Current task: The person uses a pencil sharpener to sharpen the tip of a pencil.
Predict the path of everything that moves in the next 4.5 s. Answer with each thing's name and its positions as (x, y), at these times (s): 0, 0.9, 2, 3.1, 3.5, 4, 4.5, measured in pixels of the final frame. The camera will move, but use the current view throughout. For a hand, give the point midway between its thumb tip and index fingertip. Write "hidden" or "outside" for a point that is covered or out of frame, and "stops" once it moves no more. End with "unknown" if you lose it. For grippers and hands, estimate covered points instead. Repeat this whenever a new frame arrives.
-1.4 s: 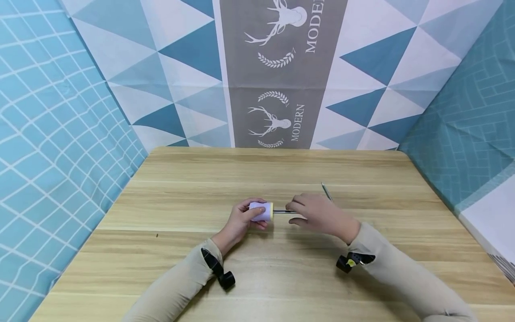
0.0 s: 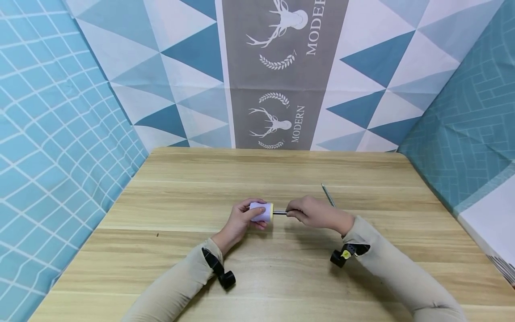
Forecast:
black and white striped pencil: (296, 214) (295, 212) (296, 212) (297, 215) (299, 216) (307, 215) (315, 204)
right hand: (283, 217) (290, 211) (297, 216) (298, 217) (305, 218) (313, 218) (317, 209)

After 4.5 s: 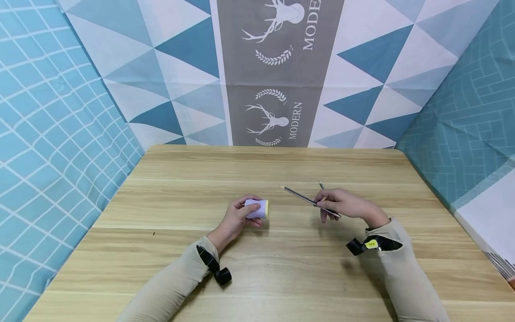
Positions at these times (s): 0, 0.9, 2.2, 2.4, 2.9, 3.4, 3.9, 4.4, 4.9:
purple pencil sharpener with yellow top: (257, 208) (257, 208) (257, 209) (255, 207) (250, 198) (230, 183) (208, 174) (207, 181) hidden
black and white striped pencil: (311, 201) (339, 177) (340, 197) stops
left hand: (255, 205) (255, 205) (255, 205) (253, 203) (247, 197) (228, 183) (203, 174) (202, 182) unknown
right hand: (314, 207) (338, 183) (339, 201) (338, 200) (338, 199) (339, 194) (332, 190) (317, 201) unknown

